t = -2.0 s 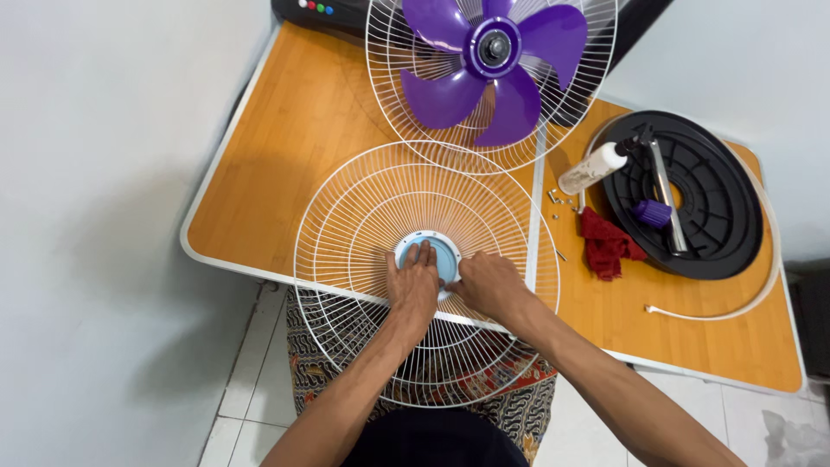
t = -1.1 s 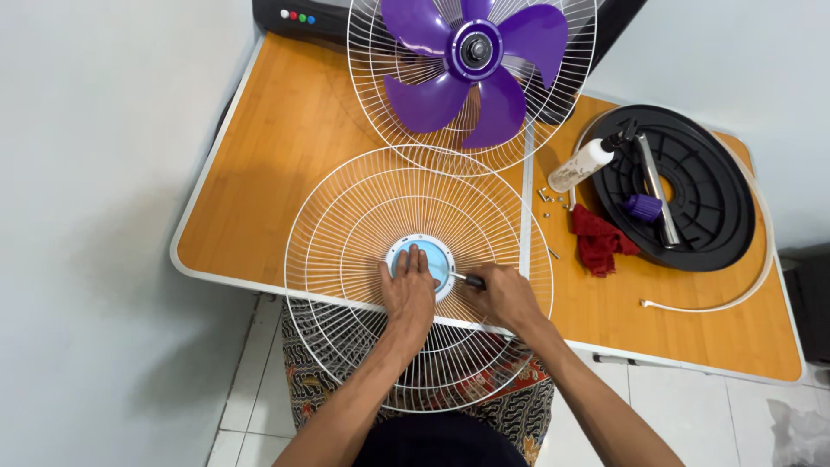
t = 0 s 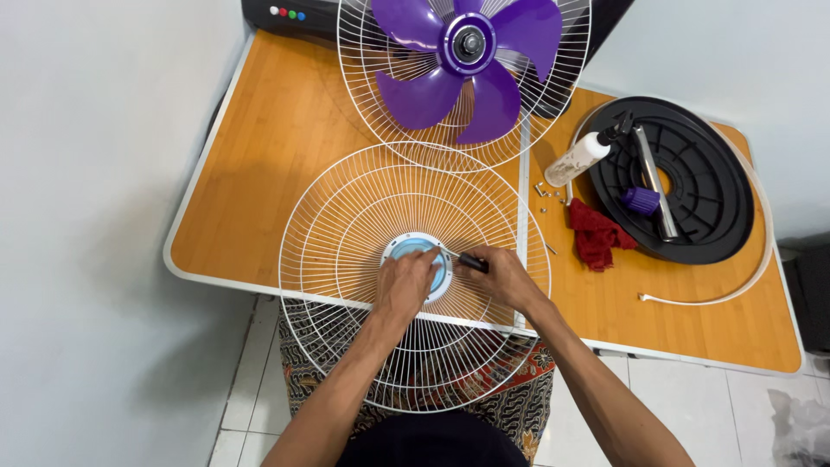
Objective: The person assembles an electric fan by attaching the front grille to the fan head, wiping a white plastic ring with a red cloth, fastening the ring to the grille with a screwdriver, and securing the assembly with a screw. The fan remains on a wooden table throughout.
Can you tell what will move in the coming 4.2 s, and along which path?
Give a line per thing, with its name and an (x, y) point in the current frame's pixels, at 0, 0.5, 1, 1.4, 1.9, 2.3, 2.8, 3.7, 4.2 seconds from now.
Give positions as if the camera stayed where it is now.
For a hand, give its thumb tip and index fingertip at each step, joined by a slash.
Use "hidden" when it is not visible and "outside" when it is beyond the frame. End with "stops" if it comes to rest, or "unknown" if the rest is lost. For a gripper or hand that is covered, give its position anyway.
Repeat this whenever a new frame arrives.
black-handled screwdriver: (468, 261) (467, 261) (460, 253) (459, 265) (461, 277) (469, 268) (484, 261) (464, 266) (456, 261)
left hand: (439, 266)/(437, 247) (448, 292)/(445, 260) (448, 292)/(444, 264) (447, 291)/(443, 268) (449, 289)/(446, 260) (448, 287)/(446, 265) (448, 279)/(447, 267) (447, 275)/(446, 263) (446, 284)/(446, 269)
right hand: (459, 275)/(463, 270) (458, 278)/(459, 264) (453, 274)/(452, 260) (456, 276)/(454, 261) (460, 286)/(457, 269) (457, 280)/(461, 270) (476, 267)/(478, 257) (472, 269)/(468, 261) (459, 264)/(480, 264)

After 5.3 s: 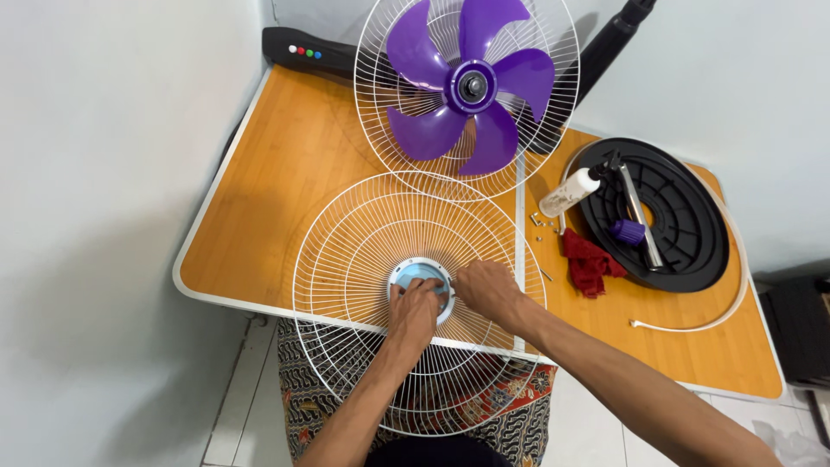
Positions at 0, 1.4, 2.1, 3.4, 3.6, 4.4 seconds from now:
black-handled screwdriver: (454, 285) (463, 273) (439, 248) (427, 252) (430, 249) (425, 256)
left hand: (422, 313)/(441, 301) (422, 309)/(446, 298) (417, 312)/(422, 297) (416, 315)/(424, 296) (415, 316)/(424, 294) (413, 319)/(421, 302)
right hand: (458, 284)/(478, 292) (459, 280)/(469, 278) (440, 253)/(441, 247) (423, 259)/(446, 253) (430, 257)/(454, 244) (432, 257)/(439, 246)

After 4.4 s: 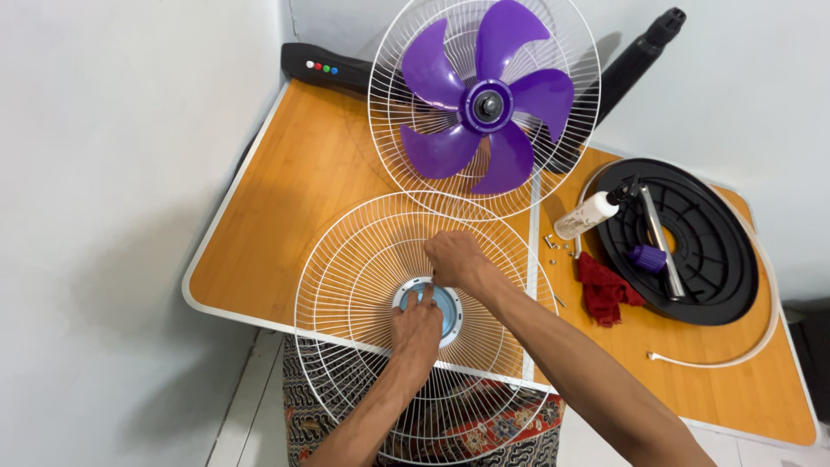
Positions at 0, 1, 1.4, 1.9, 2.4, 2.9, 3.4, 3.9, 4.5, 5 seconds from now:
white wire front fan grille with blue cap: (427, 313) (429, 314) (428, 317) (431, 317) (436, 316) (434, 313) (465, 207) (514, 102) (496, 102) (494, 108)
black-handled screwdriver: (433, 276) (430, 278) (522, 231) (549, 274) stops
left hand: (419, 342)/(427, 324) (421, 338)/(427, 317) (419, 333)/(426, 317) (433, 330)/(429, 312) (429, 305)/(430, 299) (312, 273)/(310, 250) (266, 138)/(290, 163) (418, 94)/(360, 91) (413, 98)/(363, 101) (416, 108)/(362, 99)
right hand: (440, 278)/(447, 267) (436, 277)/(441, 267) (511, 236)/(513, 227) (548, 276)/(557, 268) (558, 282)/(567, 258) (552, 327)/(538, 292) (579, 272)/(576, 258) (622, 143)/(621, 145) (582, 143)/(587, 149) (571, 146)/(583, 154)

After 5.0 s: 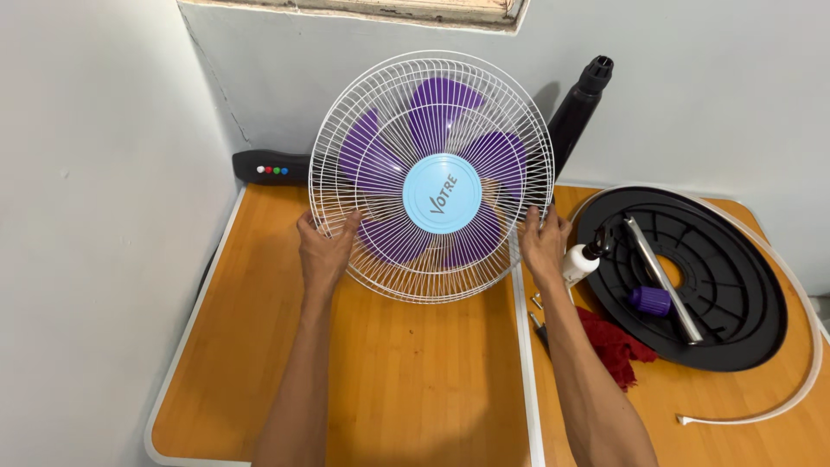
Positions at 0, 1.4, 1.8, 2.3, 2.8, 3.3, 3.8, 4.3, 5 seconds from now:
white plastic ring strip: (778, 254) (778, 254) (778, 254) (778, 254) (778, 254) (778, 254) (810, 296) (789, 279) (777, 191)
left hand: (360, 213)/(309, 212) (360, 208)/(309, 199) (363, 217)/(311, 206) (366, 239)/(315, 223) (390, 378)/(362, 347) (392, 391)/(371, 359) (624, 372)/(620, 362) (643, 330)/(626, 329) outside
right hand: (533, 206)/(552, 206) (525, 206)/(559, 196) (521, 208)/(558, 201) (519, 241)/(559, 222) (475, 372)/(494, 337) (484, 390)/(499, 357) (761, 395)/(773, 391) (795, 421)/(810, 426) (816, 348)/(813, 337)

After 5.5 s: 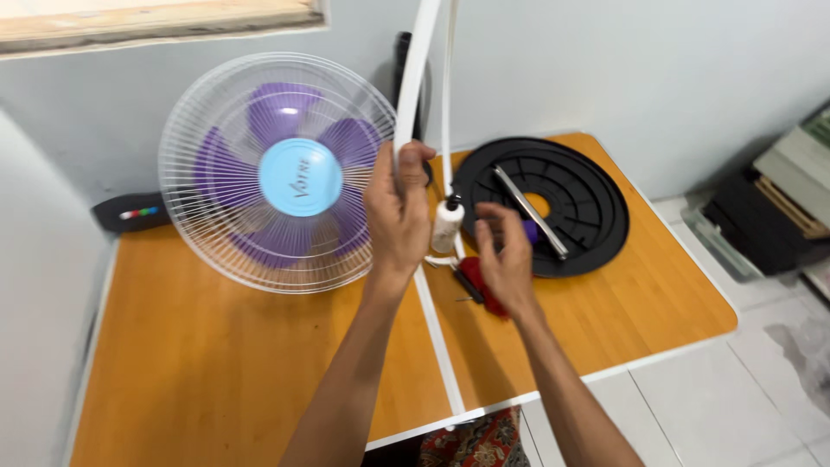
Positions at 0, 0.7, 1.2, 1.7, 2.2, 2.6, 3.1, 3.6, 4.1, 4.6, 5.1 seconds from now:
white plastic ring strip: (420, 45) (310, 289) (58, 335) (127, 355) (54, 293) (62, 300) (90, 308) (172, 330) (169, 311) (120, 265) (131, 101)
red cloth: (481, 283) (481, 283) (481, 283) (481, 283) (481, 283) (481, 283) (481, 283) (481, 283) (477, 293) (490, 273) (422, 215)
left hand: (412, 150)/(431, 162) (84, 287)/(163, 272) (196, 431)/(230, 412) (272, 429)/(297, 444) (294, 398)/(319, 391) (296, 352)/(315, 335) (266, 336)/(287, 320) (278, 339)/(289, 323) (274, 340)/(285, 325) (268, 342)/(278, 323) (316, 295)/(324, 275)
right hand: (480, 225)/(482, 210) (498, 145)/(494, 137) (349, 296)/(342, 280) (374, 300)/(364, 285) (341, 293)/(321, 277) (314, 367)/(299, 337) (328, 371)/(320, 351) (335, 362)/(331, 354) (479, 296)/(475, 276) (491, 274)/(497, 254) (437, 210)/(428, 193)

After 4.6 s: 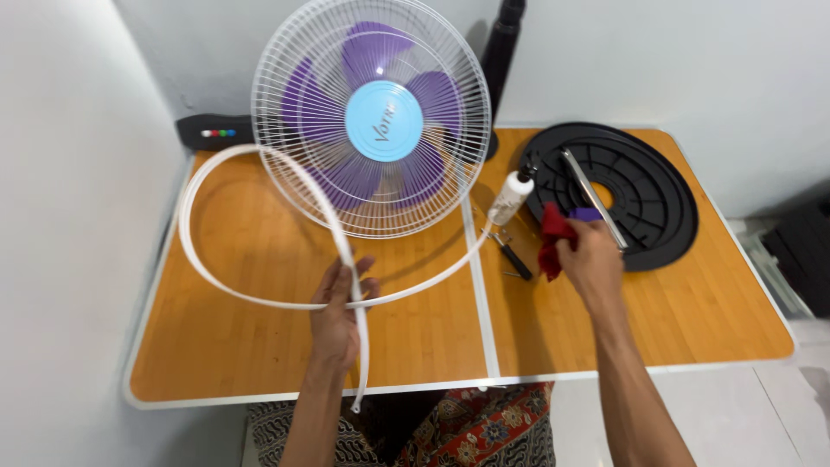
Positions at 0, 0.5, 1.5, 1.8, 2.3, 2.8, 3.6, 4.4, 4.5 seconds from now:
white plastic ring strip: (196, 182) (205, 13) outside outside outside outside (205, 235) (147, 329) (150, 350)
red cloth: (554, 240) (508, 169) (467, 133) (440, 156) (463, 142) (483, 132) (404, 222) (403, 249) (400, 240)
left hand: (343, 270)/(351, 255) (405, 229)/(411, 211) (411, 218)/(412, 217) (400, 224)/(404, 228) (399, 241)/(403, 242) (351, 220)/(367, 208) (266, 323)/(186, 341) (306, 240)/(310, 234) (310, 245)/(318, 237)
right hand: (561, 239)/(570, 220) (540, 158)/(529, 140) (474, 115)/(457, 112) (446, 143)/(432, 143) (472, 122)/(461, 125) (476, 125)/(477, 128) (404, 231)/(415, 225) (409, 263)/(411, 242) (400, 256)/(408, 239)

